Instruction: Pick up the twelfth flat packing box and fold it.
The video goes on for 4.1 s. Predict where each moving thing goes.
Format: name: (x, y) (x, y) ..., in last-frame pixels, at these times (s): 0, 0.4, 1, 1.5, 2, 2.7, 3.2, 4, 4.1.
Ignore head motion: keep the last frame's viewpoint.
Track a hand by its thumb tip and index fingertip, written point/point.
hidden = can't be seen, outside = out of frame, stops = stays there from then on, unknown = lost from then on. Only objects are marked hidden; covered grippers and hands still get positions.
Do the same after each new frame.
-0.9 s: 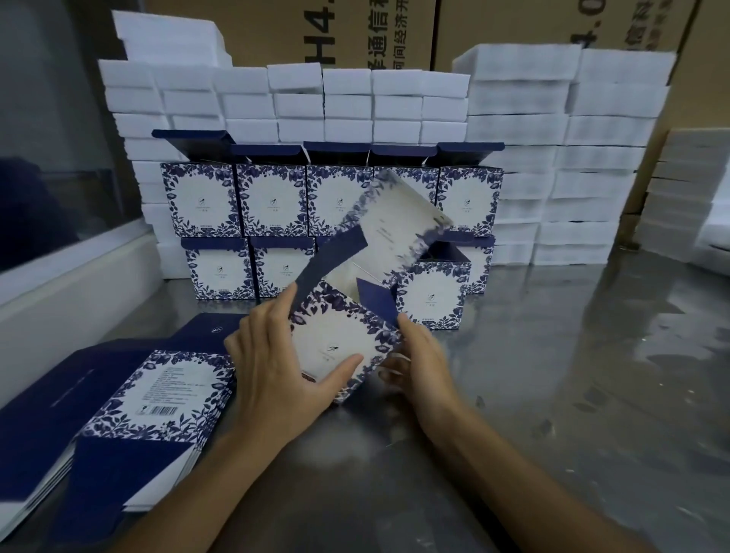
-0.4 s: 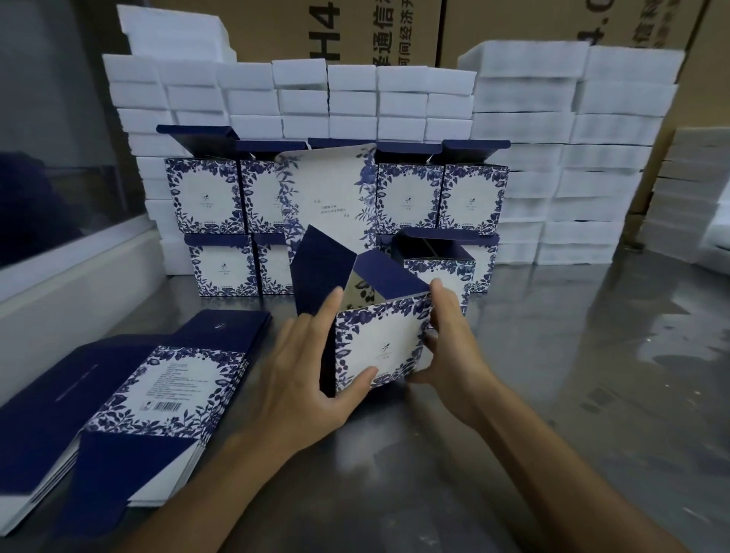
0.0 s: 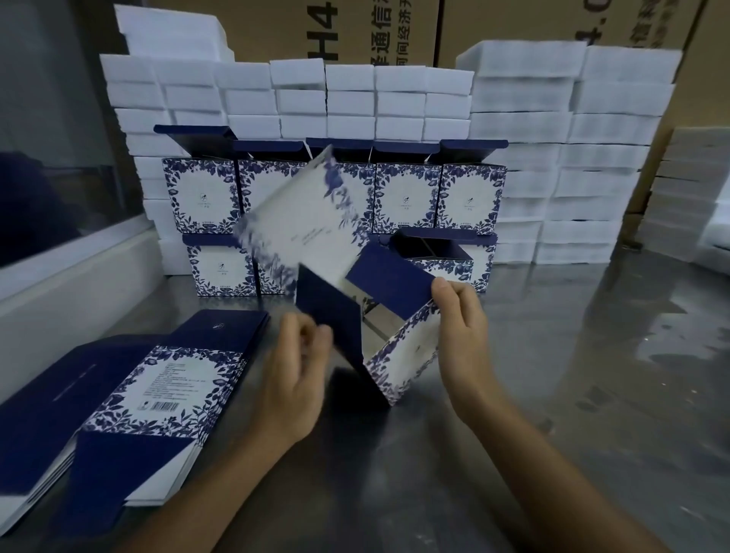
navy and white floral packing box: (382, 336) (363, 335) (363, 336) (365, 337) (373, 331) (362, 339) (361, 350) stops
left hand: (324, 330)/(322, 337) (290, 320)/(299, 354) (293, 328)/(290, 356) (310, 330)/(302, 384) (334, 350)/(335, 396) (295, 328)/(317, 334) (308, 347)/(296, 302) (315, 319)/(292, 268) (314, 320)/(311, 283)
right hand: (437, 281)/(424, 292) (400, 301)/(401, 296) (401, 302)/(399, 297) (394, 300)/(403, 292) (408, 290)/(414, 292) (418, 292)/(422, 324) (407, 310)/(408, 292) (399, 304)/(415, 256) (394, 305)/(407, 262)

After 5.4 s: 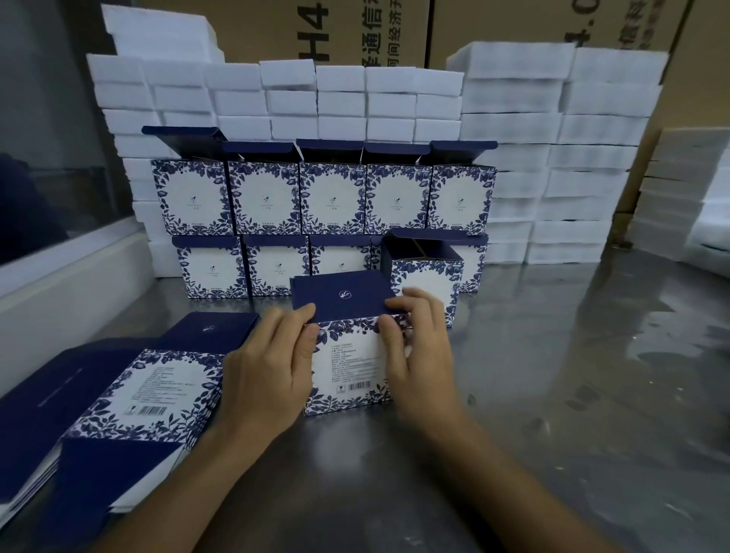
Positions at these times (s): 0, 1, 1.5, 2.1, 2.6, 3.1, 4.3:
navy and white floral packing box: (344, 344) (344, 339) (333, 342) (343, 341) (346, 343) (347, 342) (350, 281)
left hand: (308, 320)/(308, 306) (319, 343)/(316, 308) (265, 304)/(258, 287) (318, 322)/(317, 309) (320, 321)/(319, 311) (313, 320)/(315, 306) (343, 332)/(340, 299)
right hand: (382, 315)/(381, 304) (392, 324)/(384, 329) (361, 338)/(417, 264) (350, 320)/(346, 308) (365, 315)/(364, 308) (393, 312)/(386, 304) (365, 343)/(377, 313)

